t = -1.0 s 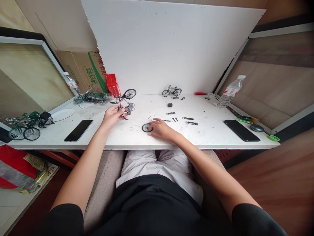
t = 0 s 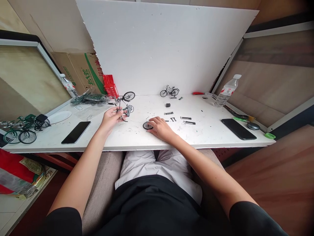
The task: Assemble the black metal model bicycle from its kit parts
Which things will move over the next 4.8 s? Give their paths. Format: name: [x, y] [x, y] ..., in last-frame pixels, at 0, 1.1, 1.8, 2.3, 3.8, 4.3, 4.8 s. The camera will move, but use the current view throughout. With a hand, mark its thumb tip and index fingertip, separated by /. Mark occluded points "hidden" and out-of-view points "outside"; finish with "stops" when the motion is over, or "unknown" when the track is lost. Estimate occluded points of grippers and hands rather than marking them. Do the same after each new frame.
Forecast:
partly assembled model bicycle frame: [125, 106] [121, 107] [117, 106] [125, 106] [117, 107] [120, 109] [120, 109]
small spoked model wheel: [148, 125] [148, 126] [148, 126] [148, 126] [151, 118] [156, 112] [150, 115]
small black square box: [168, 105] [167, 105] [169, 99] [154, 114] hidden [152, 117] [152, 117]
left hand: [125, 111]/[122, 109] [123, 112]/[120, 111] [117, 110]/[114, 110] [129, 111]/[126, 111] [118, 113]/[115, 113] [123, 114]/[118, 114] [123, 114]/[119, 114]
right hand: [148, 130]/[147, 125] [169, 109]/[165, 106] [169, 100]/[170, 97] [157, 109]/[155, 110] [151, 120]/[152, 122] [156, 112]/[156, 114] [155, 115]/[153, 117]

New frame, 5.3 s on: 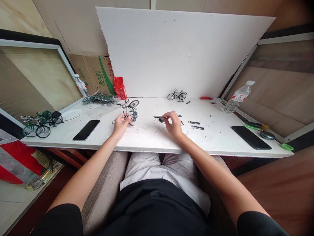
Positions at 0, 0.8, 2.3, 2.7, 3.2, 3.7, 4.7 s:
partly assembled model bicycle frame: [130, 111] [130, 111] [151, 120] [151, 121] [149, 119] [144, 118] [146, 118]
small spoked model wheel: [159, 117] [155, 127] stops
left hand: [132, 116]/[128, 115] [133, 115]/[129, 114] [150, 126]/[145, 123] [150, 126]/[145, 123] [149, 124]/[145, 122] stops
right hand: [165, 117]/[162, 118] [160, 126]/[154, 127] [157, 123]/[158, 122] [157, 124]/[157, 123] [156, 124]/[157, 126] [169, 117]/[168, 119] [169, 122]/[166, 123]

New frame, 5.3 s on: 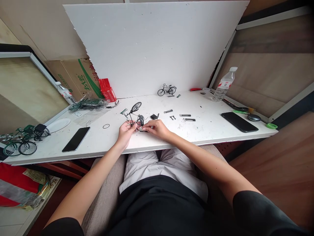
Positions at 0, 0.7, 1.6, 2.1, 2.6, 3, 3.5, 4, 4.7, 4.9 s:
right hand: [143, 129]/[142, 130] [145, 130]/[141, 133] [143, 129]/[142, 128] [144, 129]/[143, 129] [145, 128]/[143, 128] [145, 127]/[143, 126] [144, 127]/[146, 119] [145, 125]/[147, 118] [147, 121]/[148, 117] [148, 120]/[146, 118]

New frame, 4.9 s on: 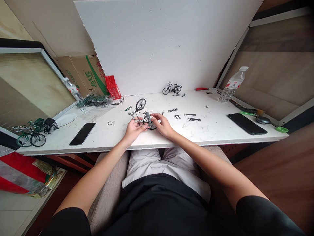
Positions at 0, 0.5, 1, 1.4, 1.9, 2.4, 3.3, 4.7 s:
partly assembled model bicycle frame: [141, 116] [139, 115] [137, 115] [138, 116] [136, 115] [136, 116] [134, 115] [132, 116]
left hand: [148, 125]/[141, 120] [147, 123]/[140, 119] [146, 122]/[138, 118] [145, 122]/[138, 119] [145, 121]/[139, 119] [145, 122]/[138, 119] [145, 121]/[136, 119] [143, 121]/[134, 120]
right hand: [152, 118]/[151, 116] [170, 114]/[163, 112] [159, 119]/[154, 116] [152, 115]/[150, 117] [150, 115]/[150, 116] [150, 112]/[145, 110] [145, 114]/[147, 116] [142, 119]/[147, 120]

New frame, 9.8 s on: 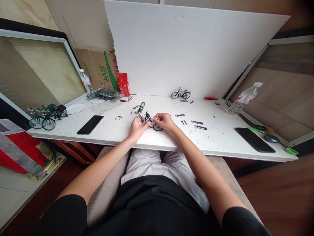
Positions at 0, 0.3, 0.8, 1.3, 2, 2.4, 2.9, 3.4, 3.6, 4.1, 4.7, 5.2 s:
partly assembled model bicycle frame: [143, 116] [143, 116] [142, 114] [142, 112] [145, 112] [146, 112] [147, 113] [148, 112] [148, 112] [148, 113] stops
small spoked model wheel: [158, 127] [158, 127] [158, 127] [159, 125] [161, 120] [159, 127] stops
right hand: [151, 119]/[154, 122] [155, 112]/[154, 122] [156, 118]/[158, 120] [156, 129]/[154, 119] [159, 116]/[156, 115] [157, 114]/[155, 120] [155, 116]/[155, 115] [154, 121]/[156, 121] [154, 120]/[156, 120] [156, 118]/[155, 114] stops

